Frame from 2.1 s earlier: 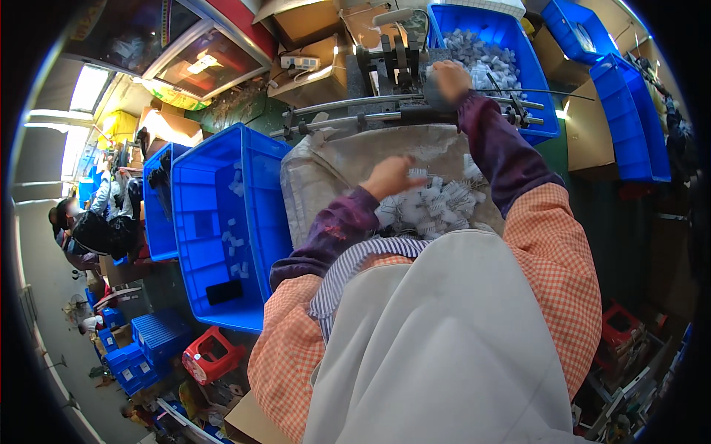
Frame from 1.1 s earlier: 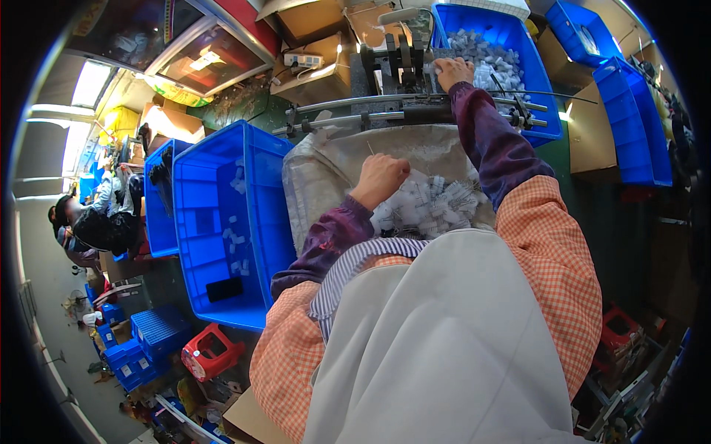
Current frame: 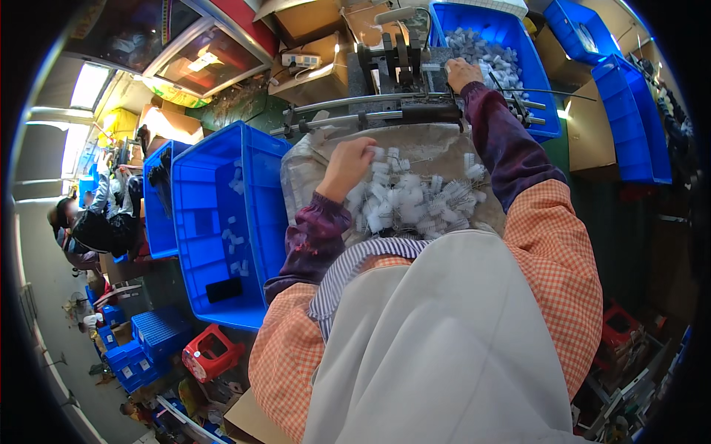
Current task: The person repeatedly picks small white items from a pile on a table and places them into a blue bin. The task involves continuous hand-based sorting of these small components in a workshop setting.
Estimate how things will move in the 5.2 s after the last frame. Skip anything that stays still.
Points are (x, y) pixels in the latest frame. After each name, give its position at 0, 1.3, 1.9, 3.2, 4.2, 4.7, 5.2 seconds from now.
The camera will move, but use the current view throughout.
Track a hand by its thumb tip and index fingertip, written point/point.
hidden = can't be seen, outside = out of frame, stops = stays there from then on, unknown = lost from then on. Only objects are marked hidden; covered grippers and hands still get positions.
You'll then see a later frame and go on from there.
small white plastic piece: (375, 152) (425, 68) (430, 67) (489, 38) hidden hidden hidden
small white plastic piece: hidden hidden (392, 175) (411, 144) (423, 68) (426, 68) (416, 69)
left hand: (369, 152)/(372, 145) (394, 170)/(391, 164) (389, 182)/(390, 170) (405, 137)/(406, 133) (395, 169)/(398, 162) (391, 164)/(394, 156) (374, 153)/(376, 142)
right hand: (446, 70)/(449, 67) (432, 69)/(430, 66) (437, 71)/(440, 66) (473, 53)/(475, 46) (429, 69)/(429, 65) (433, 75)/(440, 70) (424, 75)/(427, 72)

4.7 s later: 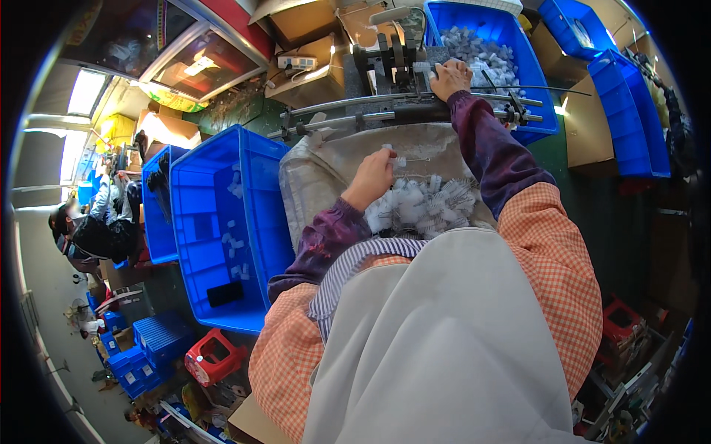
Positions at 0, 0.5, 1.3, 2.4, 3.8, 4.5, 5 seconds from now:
small white plastic piece: (400, 162) (396, 162) (424, 128) (422, 67) (427, 67) hidden hidden
small white plastic piece: (387, 148) (387, 148) hidden (387, 146) (403, 151) (427, 80) (422, 69)
left hand: (389, 165)/(392, 157) (372, 153)/(374, 143) (415, 131)/(410, 117) (400, 158)/(397, 154) (397, 153)/(397, 145) (400, 145)/(387, 131) (398, 156)/(390, 137)
right hand: (430, 74)/(437, 69) (420, 74)/(424, 71) (426, 124)/(414, 113) (430, 70)/(428, 64) (439, 69)/(441, 67) (429, 86)/(423, 81) (429, 69)/(429, 65)

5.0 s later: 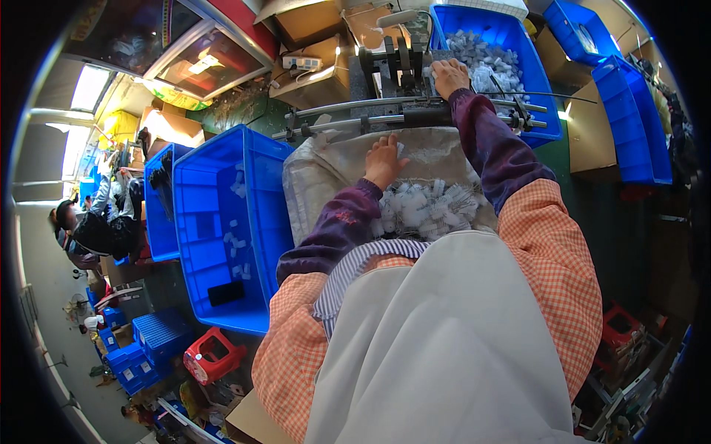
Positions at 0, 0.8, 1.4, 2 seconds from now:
small white plastic piece: (428, 72) (432, 71) (422, 71) (469, 69)
small white plastic piece: (399, 149) (397, 149) (395, 148) (418, 143)
left hand: (402, 159)/(395, 141) (396, 156)/(399, 146) (399, 151)/(396, 142) (412, 148)/(410, 139)
right hand: (435, 73)/(434, 69) (439, 77)/(445, 72) (432, 77)/(436, 74) (466, 66)/(469, 62)

